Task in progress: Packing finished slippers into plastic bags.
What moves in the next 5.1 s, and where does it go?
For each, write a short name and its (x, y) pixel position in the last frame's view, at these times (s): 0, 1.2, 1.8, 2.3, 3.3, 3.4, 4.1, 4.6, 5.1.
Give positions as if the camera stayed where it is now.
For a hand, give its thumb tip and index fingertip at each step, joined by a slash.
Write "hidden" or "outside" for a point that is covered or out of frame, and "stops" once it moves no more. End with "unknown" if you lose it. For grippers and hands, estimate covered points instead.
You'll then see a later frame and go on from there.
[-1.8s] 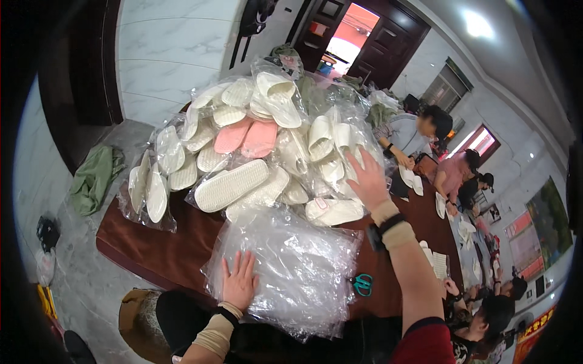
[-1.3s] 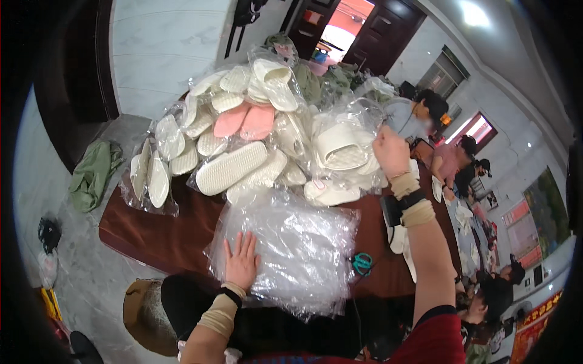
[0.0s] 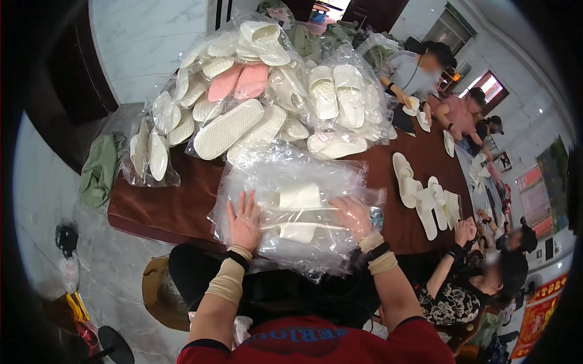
pair of white slippers: (302, 214) (301, 193) (299, 208) (313, 209) (306, 223) (339, 212) (417, 168) stops
pair of white slippers: (335, 94) (335, 94) (335, 94) (335, 94) (335, 94) (335, 94) (335, 94) (359, 120) (302, 185)
clear plastic bag: (305, 211) (301, 194) (300, 208) (306, 208) (308, 198) (294, 202) (294, 202) (294, 202) hidden
clear plastic bag: (339, 94) (339, 94) (339, 94) (339, 94) (339, 94) (339, 94) (339, 94) (361, 115) (301, 183)
left hand: (261, 217)/(262, 200) (264, 221)/(258, 198) (236, 222)/(239, 225) (242, 205)/(235, 198) (266, 215)/(255, 191) (268, 212)/(257, 188) unknown
right hand: (334, 211)/(331, 201) (322, 204)/(320, 188) (323, 216)/(318, 197) (331, 215)/(325, 199) (315, 233)/(320, 216) (325, 222)/(329, 213) (365, 154)/(374, 151) (401, 105)/(399, 104) (355, 137)/(354, 132)

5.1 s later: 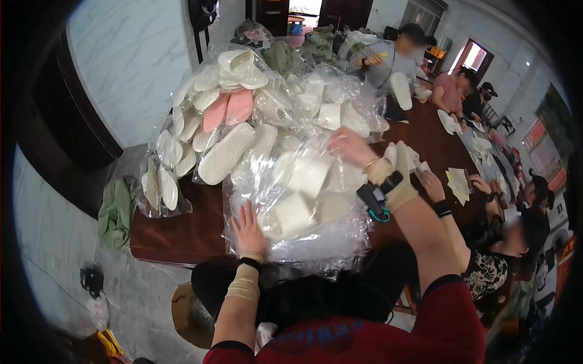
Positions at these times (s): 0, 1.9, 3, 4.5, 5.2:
pair of white slippers: (301, 193) (286, 225) (281, 216) (404, 175) (404, 175)
pair of white slippers: (237, 153) (237, 153) (237, 153) (228, 162) (304, 207)
clear plastic bag: (299, 191) (293, 222) (290, 214) (278, 220) hidden
clear plastic bag: (237, 153) (237, 153) (237, 153) (229, 162) (302, 211)
left hand: (269, 224)/(257, 207) (267, 224)/(253, 205) (255, 213)/(252, 197) (256, 216)/(250, 201) (258, 217)/(253, 203)
right hand: (335, 138)/(334, 134) (304, 221)/(296, 211) (287, 216)/(289, 213) (239, 133)/(230, 123) (353, 229)/(349, 223)

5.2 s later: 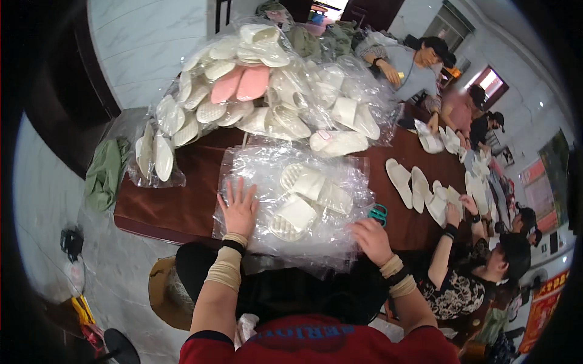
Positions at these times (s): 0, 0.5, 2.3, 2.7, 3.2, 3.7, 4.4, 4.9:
pair of white slippers: (308, 198) (309, 203) (294, 211) (319, 206) (325, 164) (340, 203) (416, 158) (416, 158)
pair of white slippers: (338, 143) (338, 143) (338, 143) (338, 143) (338, 143) (338, 143) (338, 143) (369, 131)
clear plastic bag: (305, 202) (304, 205) (296, 210) (293, 201) (305, 217) (299, 199) stops
clear plastic bag: (338, 143) (338, 143) (338, 143) (338, 143) (338, 143) (338, 143) (338, 143) (369, 129)
left hand: (257, 201)/(254, 185) (255, 199)/(255, 185) (252, 181)/(256, 182) (259, 195)/(253, 176) (262, 214)/(258, 193) (261, 207)/(255, 188) (271, 205)/(261, 184) (266, 206)/(256, 186)
right hand: (356, 230)/(353, 224) (354, 213)/(352, 202) (322, 205)/(320, 192) (346, 208)/(348, 202) (340, 208)/(343, 196) (360, 213)/(366, 211) (370, 147)/(372, 146) (391, 122)/(391, 121)

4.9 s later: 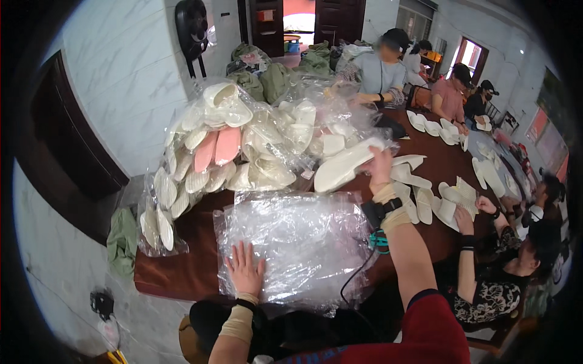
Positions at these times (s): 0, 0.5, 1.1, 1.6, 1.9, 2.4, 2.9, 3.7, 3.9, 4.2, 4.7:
pair of white slippers: (349, 164) (303, 245) (281, 226) (280, 238) (282, 237) (279, 236) (293, 252) (395, 199) (325, 223) (352, 233) (424, 159)
clear plastic bag: (349, 162) (305, 241) (293, 239) (291, 245) stops
left hand: (264, 260)/(251, 243) (263, 262)/(251, 246) (264, 265)/(256, 254) (263, 263)/(254, 245) (262, 262)/(255, 245) (261, 262)/(252, 246) (243, 256)/(238, 241) (259, 262)/(250, 244) (259, 261)/(250, 244) (263, 260)/(254, 242) (264, 260)/(256, 241)
right hand: (371, 147)/(372, 145) (386, 210)/(375, 207) (336, 245)/(340, 237) (327, 242)/(323, 233) (311, 239)/(322, 223) (303, 243)/(310, 223) (317, 251)/(318, 243) (418, 221)/(421, 212) (360, 243)/(361, 238) (395, 223)/(390, 223) (392, 182)/(400, 175)

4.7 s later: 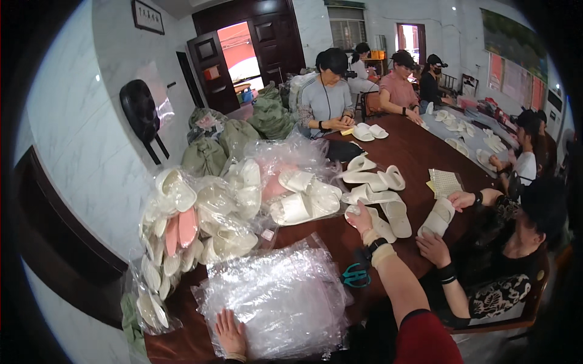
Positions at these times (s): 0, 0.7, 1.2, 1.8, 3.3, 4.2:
pair of white slippers: (305, 206) (305, 206) (292, 208) (262, 293) (266, 287) (253, 311)
clear plastic bag: (305, 206) (305, 206) (288, 200) (265, 292) (267, 295) (264, 311)
left hand: (244, 322)/(231, 308) (244, 319)/(232, 306) (242, 323)/(229, 311) (241, 325)/(229, 312) (238, 328)/(227, 312) (211, 324)/(205, 314)
right hand: (346, 213)/(356, 201) (335, 227)/(337, 213) (285, 164)/(292, 163) (292, 234)/(294, 235) (289, 290)/(290, 268) (279, 309)/(274, 292)

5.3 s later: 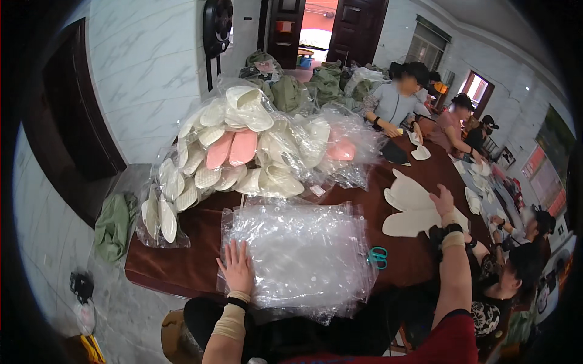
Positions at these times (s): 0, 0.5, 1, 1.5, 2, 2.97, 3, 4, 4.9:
pair of white slippers: (414, 207) (420, 222) stops
pair of white slippers: (281, 147) (281, 149) (300, 251) (319, 270) (314, 270) (316, 267) (315, 265) (307, 267) (295, 271)
clear plastic bag: (282, 147) (283, 151) (302, 254) (325, 273) (319, 273) (320, 268) (319, 267) (307, 270) (301, 272)
right hand: (426, 197)/(432, 187) (306, 178)/(307, 164) (345, 263)/(338, 261) (385, 283)/(379, 285) (365, 282)/(363, 277) (357, 281)/(356, 274) (355, 279)/(354, 271) (340, 277)/(337, 275) (323, 293)/(315, 285)

